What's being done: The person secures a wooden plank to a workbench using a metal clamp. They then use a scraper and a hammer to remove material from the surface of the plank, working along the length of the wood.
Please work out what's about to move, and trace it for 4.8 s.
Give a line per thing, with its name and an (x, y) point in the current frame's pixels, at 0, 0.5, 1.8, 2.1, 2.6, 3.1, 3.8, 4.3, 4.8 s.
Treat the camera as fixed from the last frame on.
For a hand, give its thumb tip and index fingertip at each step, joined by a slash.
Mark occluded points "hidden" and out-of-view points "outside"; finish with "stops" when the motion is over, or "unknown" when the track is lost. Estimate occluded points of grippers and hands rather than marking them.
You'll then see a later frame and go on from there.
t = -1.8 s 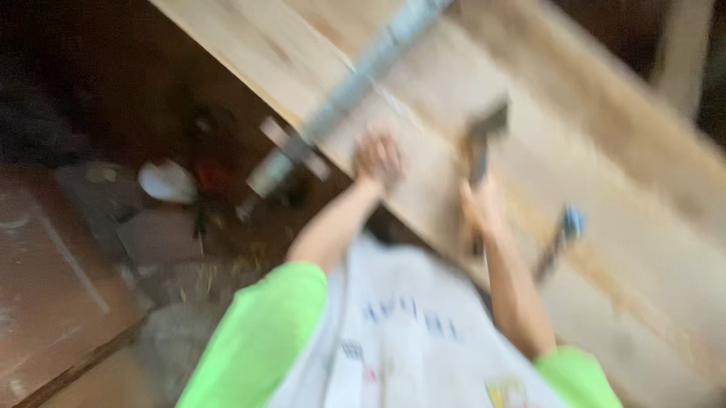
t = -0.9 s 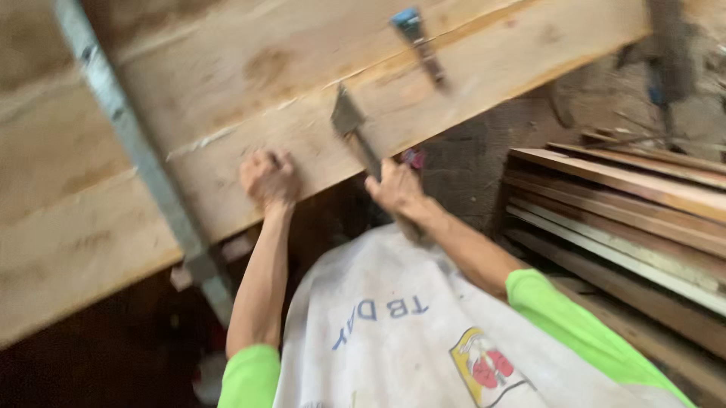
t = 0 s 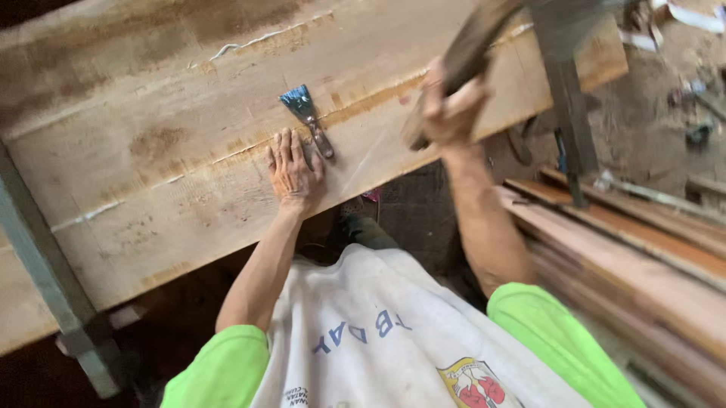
wooden-handled hatchet: (482, 34) (399, 25) (306, 106) (296, 175) (245, 218) (296, 262) (296, 262) (296, 262) (302, 243)
blue-bladed scraper: (310, 120) (310, 120) (310, 120) (310, 120) (310, 120) (278, 120) (173, 215) (207, 210) (275, 149)
left hand: (314, 155)/(291, 130) (337, 148)/(311, 126) (261, 200)/(225, 195) (260, 200)/(222, 194) (235, 220)/(235, 215) (221, 263)/(209, 270) (246, 248)/(236, 256) (241, 249)/(233, 255) (348, 243)/(306, 242)
right hand: (439, 65)/(457, 48) (397, 58)/(406, 66) (317, 158)/(322, 137) (306, 190)/(323, 177) (261, 217)/(279, 206) (278, 137)/(265, 116) (184, 212)/(173, 222) (215, 206)/(209, 207) (279, 155)/(270, 152)

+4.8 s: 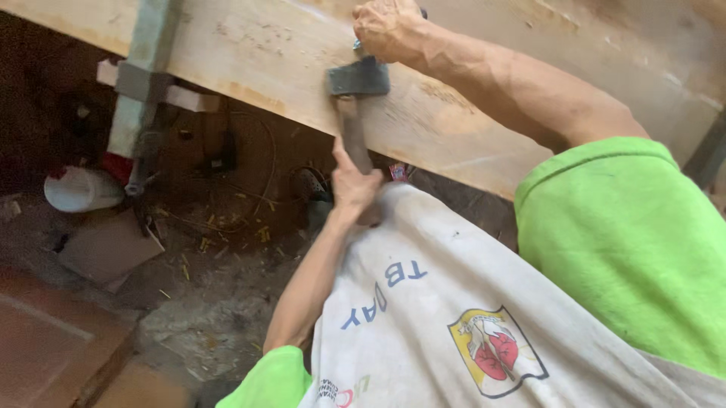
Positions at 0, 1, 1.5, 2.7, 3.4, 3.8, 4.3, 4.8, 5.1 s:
wooden-handled hatchet: (353, 130) (510, 43) (521, 99) outside outside outside outside outside outside
blue-bladed scraper: (380, 34) (604, 202) (564, 204) outside outside outside outside (662, 52) (671, 105)
left hand: (376, 169)/(335, 135) (442, 86)/(444, 44) (452, 121)/(457, 81) outside outside outside outside outside (378, 13)/outside
right hand: (383, 43)/(376, 32) (583, 199)/(579, 189) (551, 197)/(551, 197) (480, 5)/(473, 7) outside outside (534, 14)/(538, 9) (623, 70)/(618, 37) (612, 105)/(609, 87)

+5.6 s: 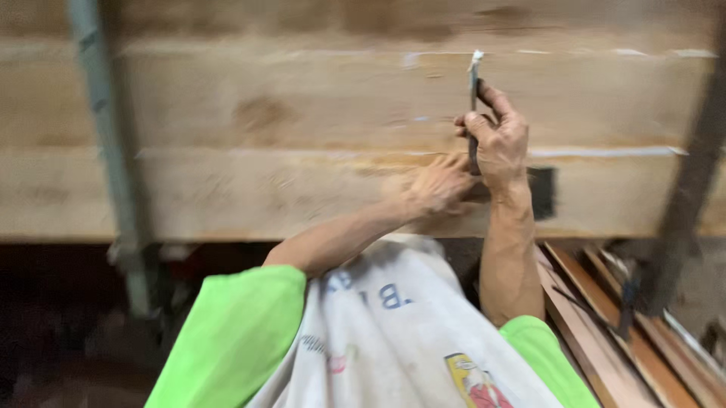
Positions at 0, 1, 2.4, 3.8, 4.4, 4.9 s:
wooden-handled hatchet: (483, 194) (468, 161) stops
blue-bladed scraper: (473, 111) (286, 89) (272, 31) (232, 81) (328, 89) (548, 111)
left hand: (463, 208)/(465, 182) (225, 97)/(220, 102) (185, 72)/(190, 86) (184, 59)/(193, 77) (177, 43)/(181, 62) (421, 104)/(411, 107)
right hand: (468, 111)/(474, 82) (279, 75)/(279, 64) (274, 31)/(267, 34) (230, 77)/(231, 66) (319, 87)/(335, 69) (551, 104)/(563, 99)

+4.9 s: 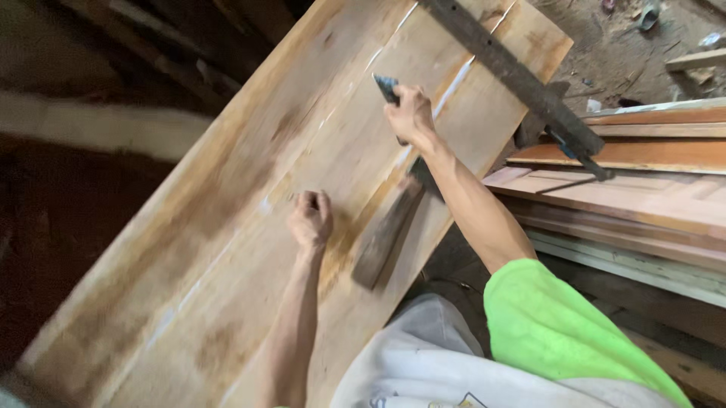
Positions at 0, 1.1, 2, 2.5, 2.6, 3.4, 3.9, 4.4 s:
blue-bladed scraper: (395, 107) (383, 60) (273, 198) (136, 337) (135, 335) (141, 326) (126, 337) (86, 341)
left hand: (320, 195)/(317, 202) (335, 203)/(333, 211) (278, 226)/(278, 233) (157, 373)/(165, 377) (159, 369)/(165, 375) (152, 362)/(154, 369) (151, 357)/(154, 362) (148, 359)/(151, 363)
right hand: (390, 103)/(394, 90) (370, 48)/(370, 50) (271, 197)/(255, 191) (150, 323)/(124, 345) (150, 325)/(128, 337) (138, 325)/(143, 320) (121, 344)/(120, 336) (89, 332)/(97, 342)

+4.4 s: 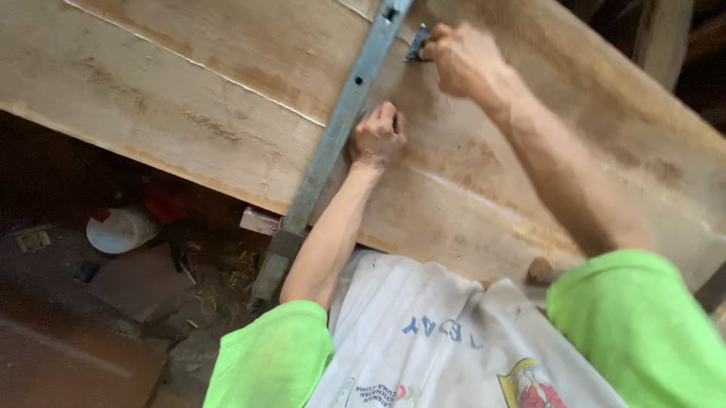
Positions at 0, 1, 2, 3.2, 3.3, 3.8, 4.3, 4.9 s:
blue-bladed scraper: (432, 50) (462, 119) (460, 145) (413, 113) (439, 119) (496, 139) (421, 210) (227, 351)
left hand: (397, 111)/(390, 114) (396, 116)/(388, 114) (397, 116)/(392, 113) (377, 172)/(376, 180) (382, 181)/(381, 190) (389, 191)/(387, 201) (363, 217)/(358, 223) (195, 376)/(199, 377)
right hand: (454, 66)/(422, 54) (458, 122)/(457, 125) (462, 141)/(457, 137) (455, 136)/(439, 127) (470, 143)/(453, 134) (504, 149)/(492, 145) (416, 213)/(407, 202) (229, 365)/(210, 339)

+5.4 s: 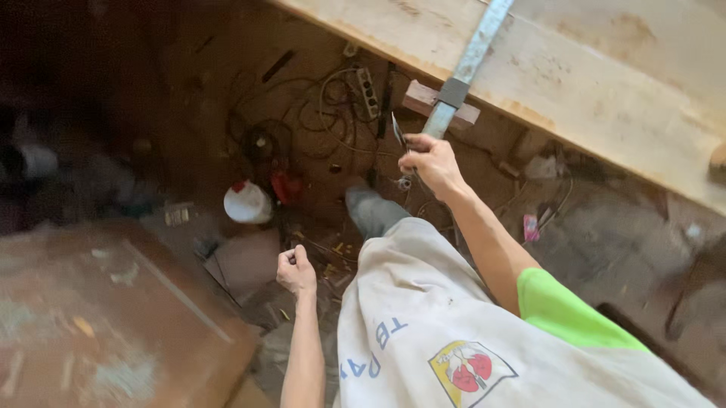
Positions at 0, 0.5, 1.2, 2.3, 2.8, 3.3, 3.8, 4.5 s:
blue-bladed scraper: (403, 145) (494, 4) outside outside outside outside outside outside
left hand: (298, 245)/(297, 253) (334, 51)/(328, 60) outside outside outside outside outside outside
right hand: (403, 156)/(400, 140) (489, 11)/outside outside outside outside outside outside outside

